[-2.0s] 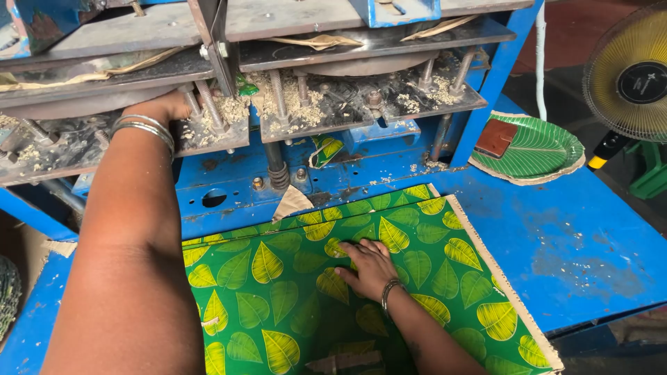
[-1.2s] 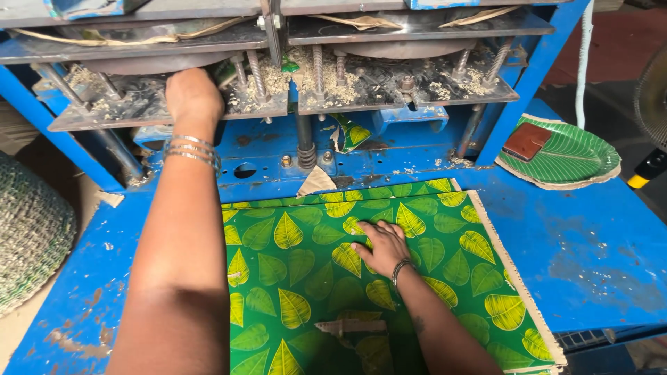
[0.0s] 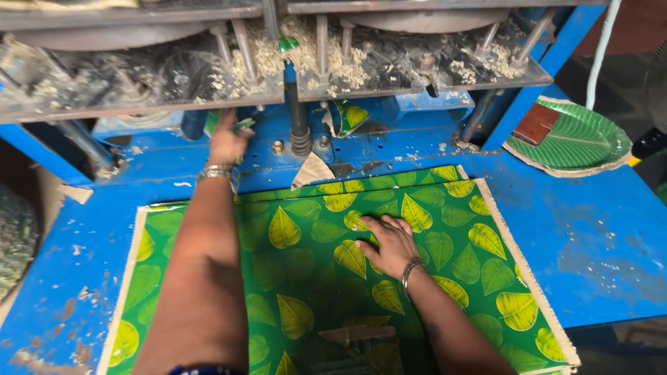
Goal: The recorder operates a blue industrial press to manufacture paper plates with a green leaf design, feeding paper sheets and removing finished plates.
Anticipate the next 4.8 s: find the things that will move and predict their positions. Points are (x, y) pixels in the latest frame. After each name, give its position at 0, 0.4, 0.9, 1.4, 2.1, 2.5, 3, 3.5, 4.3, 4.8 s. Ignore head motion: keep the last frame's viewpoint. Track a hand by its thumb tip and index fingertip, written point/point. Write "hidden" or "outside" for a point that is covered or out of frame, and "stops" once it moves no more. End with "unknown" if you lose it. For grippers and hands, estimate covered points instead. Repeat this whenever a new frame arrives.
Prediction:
green leaf-print paper sheet: (328, 281) (328, 281) (328, 281) (328, 281) (328, 281) (328, 272) (330, 291) (303, 301) (382, 347) (382, 347)
green leaf-print paper plate: hidden hidden hidden hidden hidden hidden hidden hidden (387, 13) (363, 5)
small green paper scrap: (224, 125) (237, 155) hidden hidden hidden hidden hidden hidden hidden hidden
triangular paper scrap: (312, 171) (314, 168) (234, 130) (229, 136) (229, 136) (229, 136) hidden hidden hidden hidden
left hand: (248, 130)/(233, 105) (307, 190)/(289, 186) (224, 152)/(210, 137) (222, 302)/(211, 263) outside/(97, 374) outside outside outside (129, 116)/(94, 79) (92, 39)/(86, 41)
right hand: (359, 243)/(363, 217) (357, 242)/(362, 217) (358, 240)/(363, 217) (358, 242)/(362, 220) (386, 266)/(386, 235) (538, 276)/(558, 285) (604, 288)/(622, 306) (555, 280)/(565, 276) (554, 187)/(558, 171) (487, 3)/(480, 4)

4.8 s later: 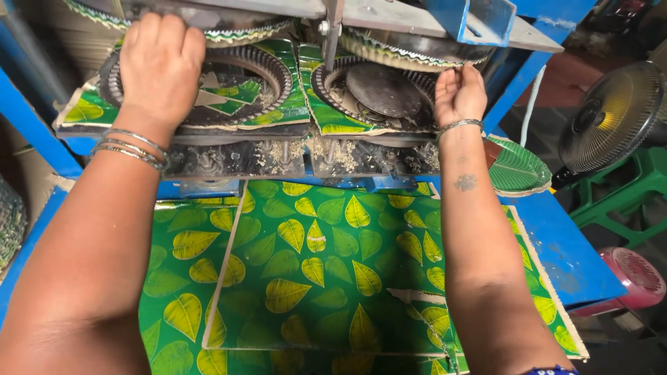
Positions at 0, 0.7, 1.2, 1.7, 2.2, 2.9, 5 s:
green leaf-print paper sheet: (380, 266) (380, 266) (380, 266) (380, 266) (380, 266) (380, 266) (293, 82)
green leaf-print paper plate: (401, 57) (426, 239) (339, 345) (322, 348) outside hidden hidden
green leaf-print paper plate: (198, 29) (204, 84) (194, 83) (160, 203) (244, 370) hidden hidden
left hand: (186, 53)/(182, 55) (188, 94)/(169, 74) (190, 120)/(195, 117) (167, 275)/(154, 276) outside (20, 308)/(14, 299) (71, 109)/(49, 88)
right hand: (471, 63)/(467, 63) (531, 252)/(522, 244) (440, 321)/(429, 309) (426, 317)/(416, 306) (370, 300)/(370, 299) (555, 310)/(551, 302) (528, 103)/(527, 98)

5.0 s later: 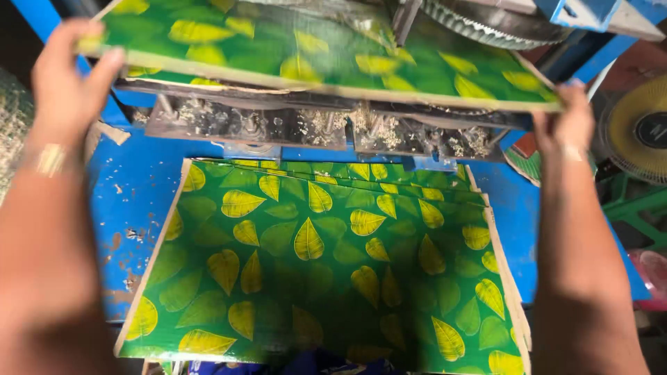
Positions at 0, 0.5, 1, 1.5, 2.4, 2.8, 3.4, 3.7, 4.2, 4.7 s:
green leaf-print paper sheet: (328, 47) (329, 158) (339, 158) (348, 58) (360, 56) (358, 56) (356, 66) (331, 55) (323, 44) (327, 33)
curved leaf-print paper offcut: (177, 79) (175, 81) (173, 82) (171, 84) (82, 190) (51, 215) (125, 212) (167, 220) stops
left hand: (113, 62)/(93, 40) (89, 249)/(64, 208) (85, 241)/(55, 220) (187, 98)/(141, 31) (66, 224)/(66, 226) (117, 158)/(85, 115) (62, 114)/(37, 101) (136, 88)/(98, 55) (146, 72)/(111, 53) (125, 46)/(112, 26)

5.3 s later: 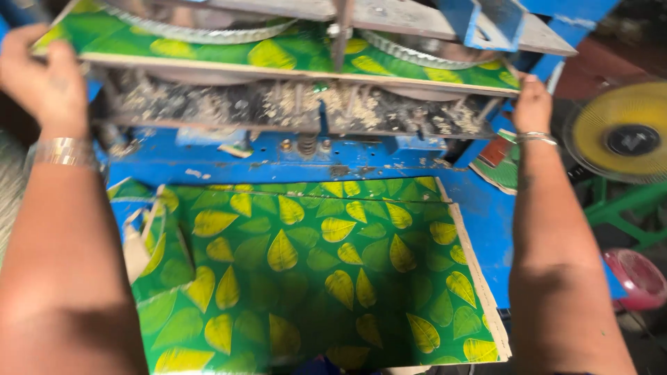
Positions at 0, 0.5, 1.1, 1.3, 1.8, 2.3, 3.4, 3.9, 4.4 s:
stack of leaf-print paper sheets: (307, 273) (307, 273) (307, 273) (307, 273) (307, 273) (307, 273) (337, 278) (325, 286) (308, 254)
green leaf-print paper sheet: (307, 276) (307, 276) (307, 276) (307, 276) (307, 276) (307, 276) (336, 278) (325, 290) (308, 254)
curved leaf-print paper offcut: (151, 245) (151, 245) (128, 250) (103, 247) (235, 112) hidden hidden hidden hidden
left hand: (50, 51)/(43, 31) (38, 299)/outside (102, 301)/(73, 285) (82, 309)/(49, 286) (84, 282)/(54, 260) (91, 283)/(62, 264) (138, 345)/(125, 329) (156, 370)/(122, 350) (140, 334)/(125, 325)
right hand: (531, 74)/(515, 76) (359, 208)/(365, 188) (139, 306)/(114, 280) (131, 298)/(94, 274) (239, 131)/(245, 119) (214, 205)/(200, 180) (544, 319)/(530, 306) outside/(541, 360) (537, 281)/(523, 281)

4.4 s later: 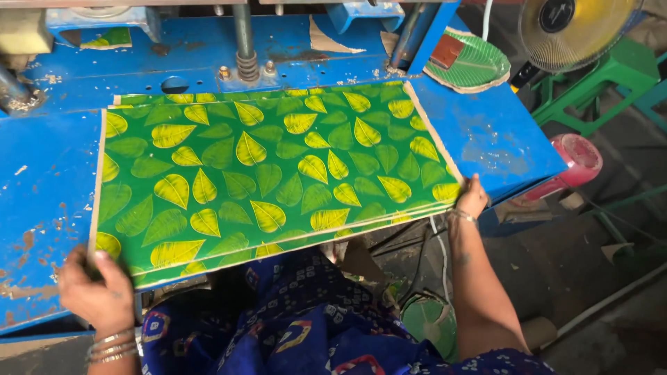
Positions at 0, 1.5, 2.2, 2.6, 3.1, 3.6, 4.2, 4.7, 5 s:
stack of leaf-print paper sheets: (271, 172) (247, 158) (294, 170) (298, 172) (295, 168) (306, 176) (147, 185) stops
green leaf-print paper sheet: (271, 172) (245, 156) (293, 171) (299, 172) (295, 166) (307, 172) (338, 176) stops
left hand: (108, 259)/(89, 253) (50, 253)/(47, 244) (138, 263)/(122, 255) (118, 263)/(114, 267) (136, 244)/(113, 249) (151, 258)/(129, 252) (92, 11)/outside outside outside
right hand: (480, 174)/(469, 178) (450, 150)/(441, 147) (471, 183)/(473, 186) (472, 181)/(475, 186) (461, 180)/(469, 183) (480, 189)/(483, 196) (448, 80)/(454, 80) outside outside

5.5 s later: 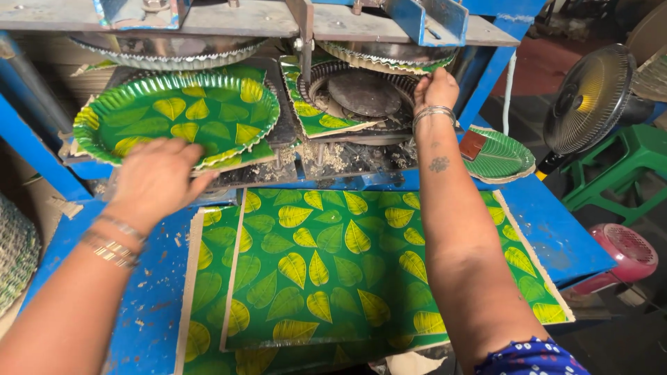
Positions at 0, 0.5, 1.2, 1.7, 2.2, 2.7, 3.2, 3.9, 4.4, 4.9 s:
green leaf-print paper sheet: (380, 266) (380, 266) (380, 266) (380, 266) (380, 266) (380, 266) (380, 266) (383, 305) (319, 213) (287, 136)
green leaf-print paper plate: (177, 120) (193, 144) (152, 342) hidden hidden hidden hidden hidden hidden hidden
green leaf-print paper plate: (386, 63) (418, 184) (184, 310) hidden hidden hidden hidden hidden hidden hidden
curved leaf-print paper offcut: (235, 158) (235, 158) (235, 158) (235, 158) (208, 173) (104, 289) (95, 266) (95, 294) stops
left hand: (209, 174)/(195, 157) (189, 216)/(190, 204) outside unknown
right hand: (438, 68)/(434, 70) (508, 217)/(499, 202) (296, 317)/(291, 313) (363, 307)/(358, 305) (237, 201)/(244, 179) (128, 365)/(121, 345) (443, 262)/(450, 251) outside/(662, 318) outside/(632, 228) (542, 147)/(532, 143)

